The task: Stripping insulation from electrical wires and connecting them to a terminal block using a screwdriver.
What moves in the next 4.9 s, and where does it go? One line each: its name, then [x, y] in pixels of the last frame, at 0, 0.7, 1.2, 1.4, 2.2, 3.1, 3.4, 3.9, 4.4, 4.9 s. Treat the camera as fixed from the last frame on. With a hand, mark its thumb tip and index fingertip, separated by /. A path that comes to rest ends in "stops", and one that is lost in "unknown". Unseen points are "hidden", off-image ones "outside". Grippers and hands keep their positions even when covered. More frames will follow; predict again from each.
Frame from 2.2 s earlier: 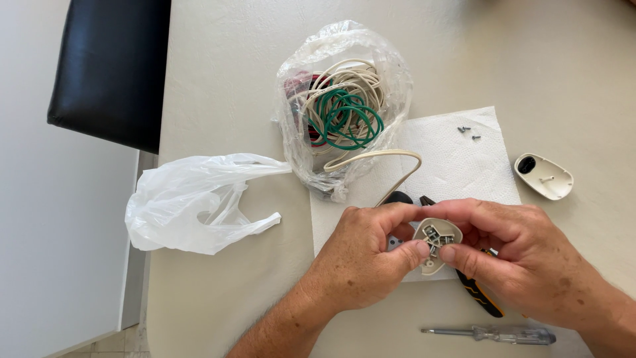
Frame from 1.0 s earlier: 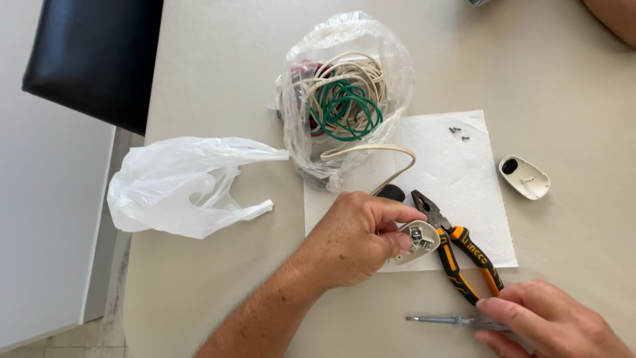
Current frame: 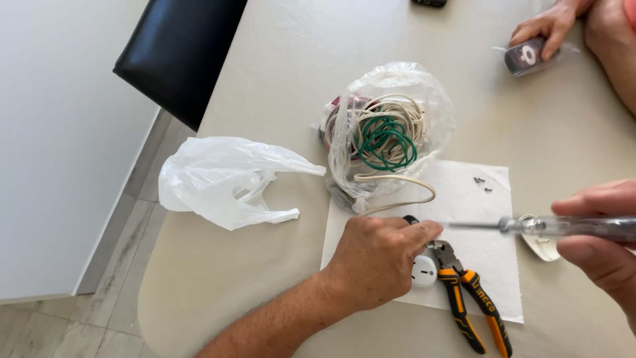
cream socket base with metal terminals: [425, 245] [441, 255] [439, 256] [440, 256] [444, 269] [438, 264] [441, 250] [436, 245] [440, 247] [442, 252]
clear-handled screwdriver: [514, 316] [494, 244] [494, 247] [499, 251] [506, 246] [500, 249] [501, 232] [493, 233] [498, 243] [495, 241]
left hand: [410, 246]/[437, 234] [418, 252]/[442, 245] [413, 256]/[441, 247] [405, 257]/[449, 245] [423, 268]/[442, 267] [423, 259]/[446, 247] [420, 250]/[445, 239] [415, 243]/[439, 232] [422, 246]/[445, 235] [421, 249]/[446, 238]

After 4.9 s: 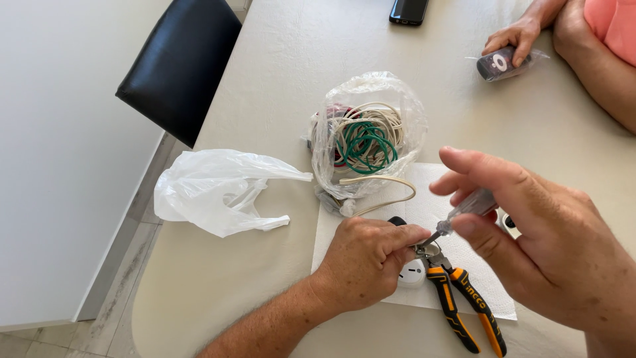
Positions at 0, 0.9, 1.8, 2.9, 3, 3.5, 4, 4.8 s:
cream socket base with metal terminals: [426, 250] [421, 257] [407, 264] [410, 280] [410, 281] [410, 286] [410, 285] [403, 276]
clear-handled screwdriver: [454, 220] [486, 204] [485, 213] [484, 224] [483, 226] [489, 238] [486, 235] [481, 227]
left hand: [407, 248]/[430, 235] [411, 253]/[436, 248] [406, 255]/[429, 249] [408, 271]/[432, 265] [408, 275]/[432, 270] [405, 279]/[430, 277] [405, 280]/[432, 279] [402, 264]/[424, 268]
right hand: [456, 224]/[448, 161] [486, 203]/[494, 177] [486, 204]/[494, 202] [492, 215]/[486, 197] [493, 217]/[487, 201] [488, 243]/[501, 225] [484, 240]/[505, 226] [485, 229]/[493, 216]

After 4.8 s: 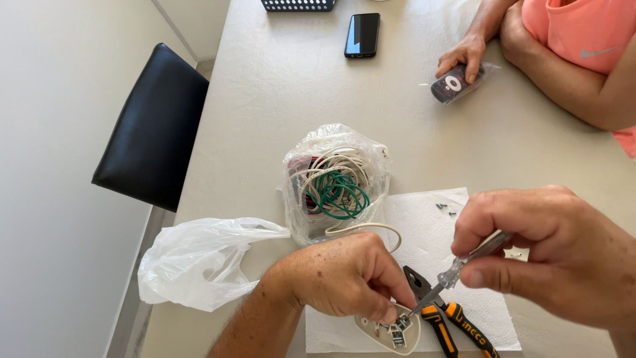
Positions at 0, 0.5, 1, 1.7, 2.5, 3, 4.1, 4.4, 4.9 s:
cream socket base with metal terminals: [392, 329] [385, 332] [373, 337] [372, 342] [374, 339] [376, 335] [386, 327] [425, 285] [445, 291]
clear-handled screwdriver: [455, 271] [466, 305] [456, 343] [449, 344] [450, 342] [455, 334] [465, 315] [483, 311] [491, 290]
left hand: [388, 318]/[412, 315] [387, 318]/[403, 312] [375, 321]/[394, 325] [375, 324]/[394, 329] [378, 321]/[397, 325] [380, 319]/[399, 321] [390, 310]/[405, 309] [423, 271]/[426, 267] [449, 287]/[427, 280]
right hand: [458, 273]/[465, 256] [481, 314]/[485, 296] outside/[458, 341] [449, 351]/[444, 332] [450, 352]/[448, 332] [459, 343]/[452, 327] [472, 329]/[467, 306] [451, 338]/[459, 280] [444, 320]/[457, 274]

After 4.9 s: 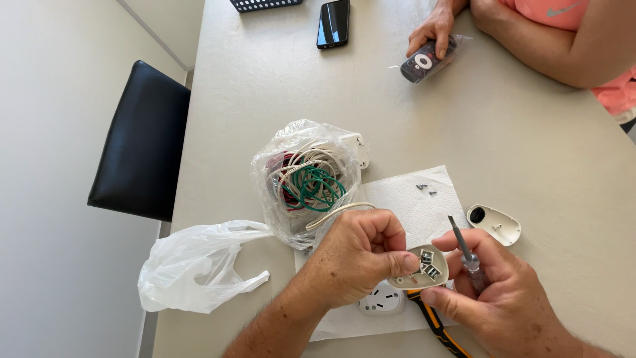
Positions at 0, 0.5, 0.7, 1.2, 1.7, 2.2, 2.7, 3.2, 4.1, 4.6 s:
cream socket base with metal terminals: [421, 267] [418, 257] [421, 260] [426, 258] [424, 269] [433, 272] [434, 274] [431, 272] [427, 257] [429, 254]
clear-handled screwdriver: [470, 262] [459, 249] [457, 252] [452, 255] [452, 259] [462, 252] [463, 257] [458, 258] [509, 229] [504, 240]
left hand: [420, 263]/[397, 259] [406, 257]/[410, 256] [408, 261]/[410, 255] [411, 255]/[403, 256] [395, 264]/[414, 259] [410, 252]/[438, 255] [421, 257]/[427, 268] [413, 263]/[414, 260] [397, 255]/[416, 258] [401, 251]/[415, 256]
right hand: [427, 295]/[436, 249] [428, 277]/[433, 251] [425, 282]/[425, 247] [434, 272]/[414, 241] [437, 276]/[411, 249] [451, 275]/[421, 254] [452, 279]/[421, 251] [444, 279]/[429, 274] [525, 233]/[518, 214] [517, 231]/[504, 227]

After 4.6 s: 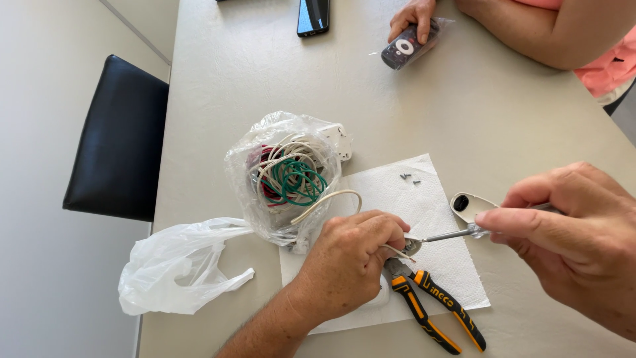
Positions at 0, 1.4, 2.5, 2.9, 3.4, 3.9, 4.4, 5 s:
cream socket base with metal terminals: [407, 247] [394, 265] [386, 248] [386, 250] [389, 253] stops
clear-handled screwdriver: [481, 230] [461, 237] [454, 227] stops
left hand: [380, 245]/[393, 249] [384, 252]/[391, 256] [375, 240]/[380, 241] [376, 245]/[381, 244] [381, 248]/[386, 248] [381, 244]/[385, 245] [380, 244]/[385, 245] [386, 249]/[395, 247]
right hand: [494, 220]/[480, 217] [465, 245]/[468, 217] [461, 226]/[468, 211] stops

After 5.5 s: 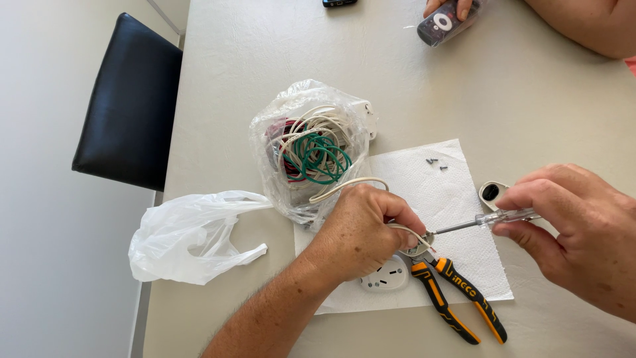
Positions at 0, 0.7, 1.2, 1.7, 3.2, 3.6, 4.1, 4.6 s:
right hand: [494, 219]/[505, 203] [498, 219]/[506, 203] [495, 221]/[502, 205] [500, 218]/[491, 205] [498, 223]/[498, 204] [501, 226]/[505, 210] [499, 227]/[498, 209] [499, 228]/[503, 209]

